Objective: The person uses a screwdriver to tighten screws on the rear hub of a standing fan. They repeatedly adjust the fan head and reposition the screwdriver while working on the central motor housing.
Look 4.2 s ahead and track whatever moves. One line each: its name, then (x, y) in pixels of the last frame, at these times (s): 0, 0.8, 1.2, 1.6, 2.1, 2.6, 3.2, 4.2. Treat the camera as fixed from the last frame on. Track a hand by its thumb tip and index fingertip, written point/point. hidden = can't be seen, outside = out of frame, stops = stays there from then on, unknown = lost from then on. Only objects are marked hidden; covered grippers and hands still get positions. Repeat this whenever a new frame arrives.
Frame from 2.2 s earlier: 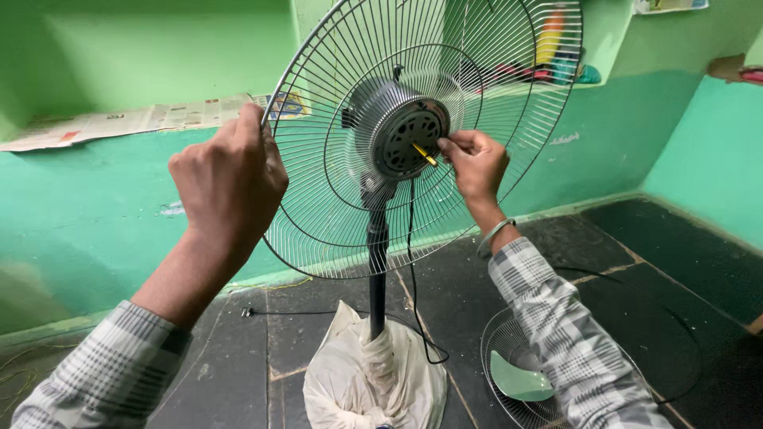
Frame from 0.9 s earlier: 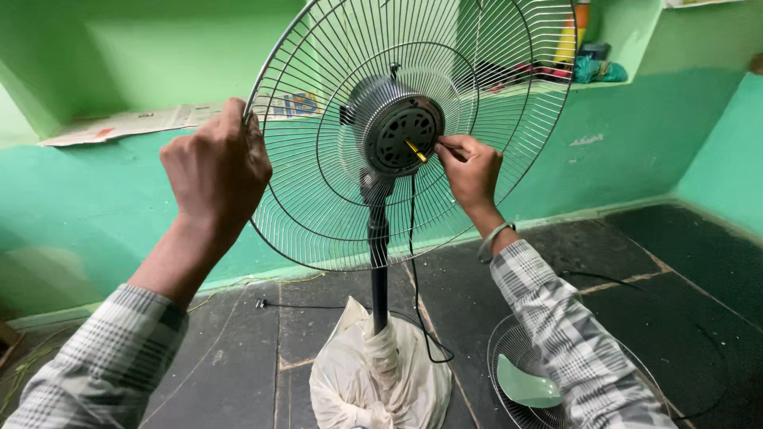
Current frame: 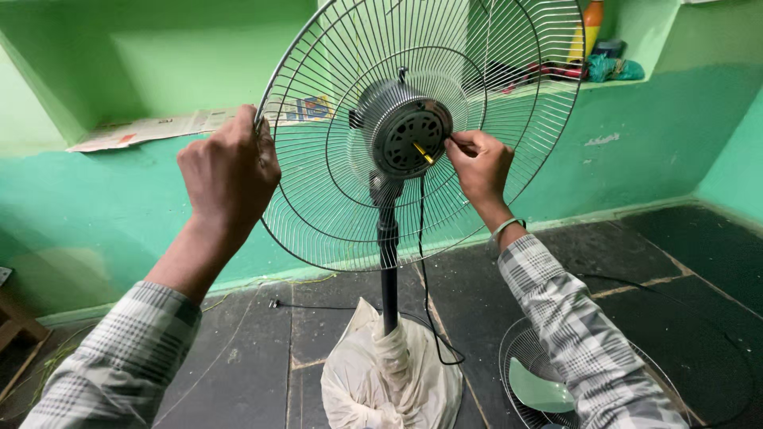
left hand: (264, 125)/(252, 134) (265, 125)/(253, 136) (265, 122)/(254, 135) (266, 122)/(254, 133) (265, 124)/(254, 133) (263, 126)/(255, 135) (279, 154)/(251, 122) (385, 175)/(389, 169)
right hand: (449, 140)/(454, 134) (446, 143)/(451, 141) (444, 143)/(450, 141) (442, 143)/(450, 148) (444, 137)/(454, 144) (451, 128)/(450, 148) (452, 175)/(448, 182) (478, 201)/(497, 184)

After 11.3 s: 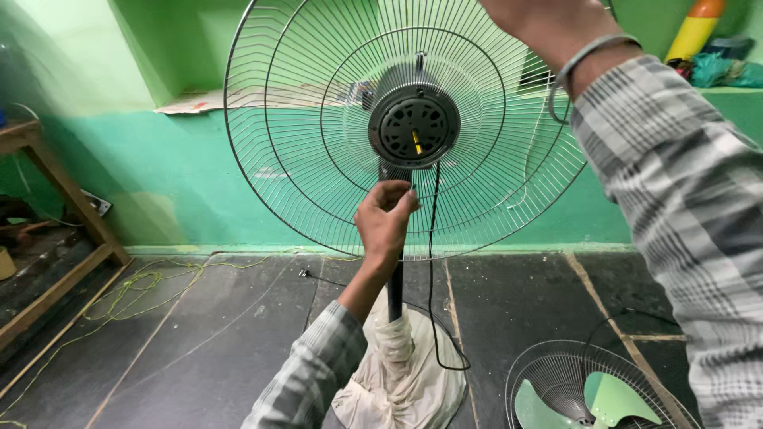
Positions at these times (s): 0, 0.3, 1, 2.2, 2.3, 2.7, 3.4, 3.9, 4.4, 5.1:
small black screw: (411, 187) (417, 191) (409, 215) (412, 171) (411, 170) (409, 170) (410, 166) stops
left hand: (410, 191)/(408, 184) (412, 197)/(415, 186) (402, 222)/(408, 214) (259, 109)/(247, 135) (259, 110)/(247, 136) (259, 112)/(247, 136) (258, 112)/(243, 137) (258, 113)/(246, 135) (258, 112)/(248, 130) (258, 110)/(248, 129)

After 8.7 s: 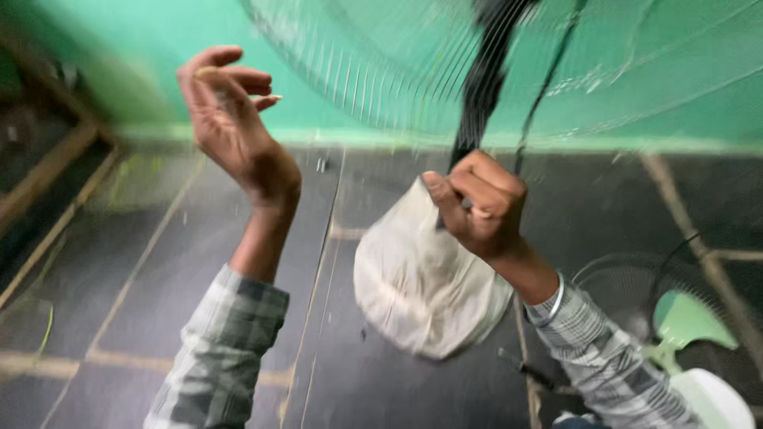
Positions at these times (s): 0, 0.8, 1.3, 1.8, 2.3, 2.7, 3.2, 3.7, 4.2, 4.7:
small black screw: hidden (361, 338) (360, 334) (366, 315) (374, 289) (378, 244) (401, 243) (422, 221) (578, 65) outside
left hand: (223, 76)/(248, 68) (359, 344)/(362, 332) (358, 337)/(358, 333) (352, 340)/(350, 337) (369, 289)/(371, 285) (376, 251)/(372, 226) (391, 246)/(392, 233) (401, 223)/(405, 222) unknown
right hand: (428, 176)/(448, 194) (386, 321)/(390, 318) (388, 325)/(393, 319) (393, 345)/(393, 335) (374, 297)/(366, 276) (387, 256)/(377, 243) (408, 259)/(405, 247) (432, 237)/(435, 224) (588, 79)/(597, 60) outside

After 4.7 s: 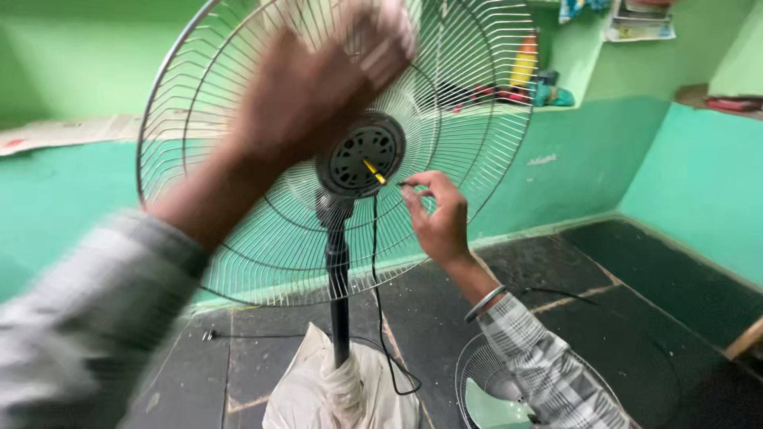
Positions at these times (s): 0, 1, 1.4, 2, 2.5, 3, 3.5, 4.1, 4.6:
standing fan head with wire rear grille: (361, 155) (346, 146) stops
small black screw: (401, 184) (396, 161) (396, 158) (394, 157) (395, 155) (396, 157) (393, 155) (393, 151) (390, 157)
left hand: (355, 76)/(355, 59) (385, 181)/(368, 175) (371, 185)/(371, 168) stops
right hand: (405, 190)/(408, 184) (399, 163)/(404, 155) (397, 162)/(404, 154) (394, 158)/(404, 158) (394, 153)/(408, 163) (394, 157)/(406, 153) (392, 157)/(407, 160) (392, 147)/(404, 161) (391, 155)/(396, 149)

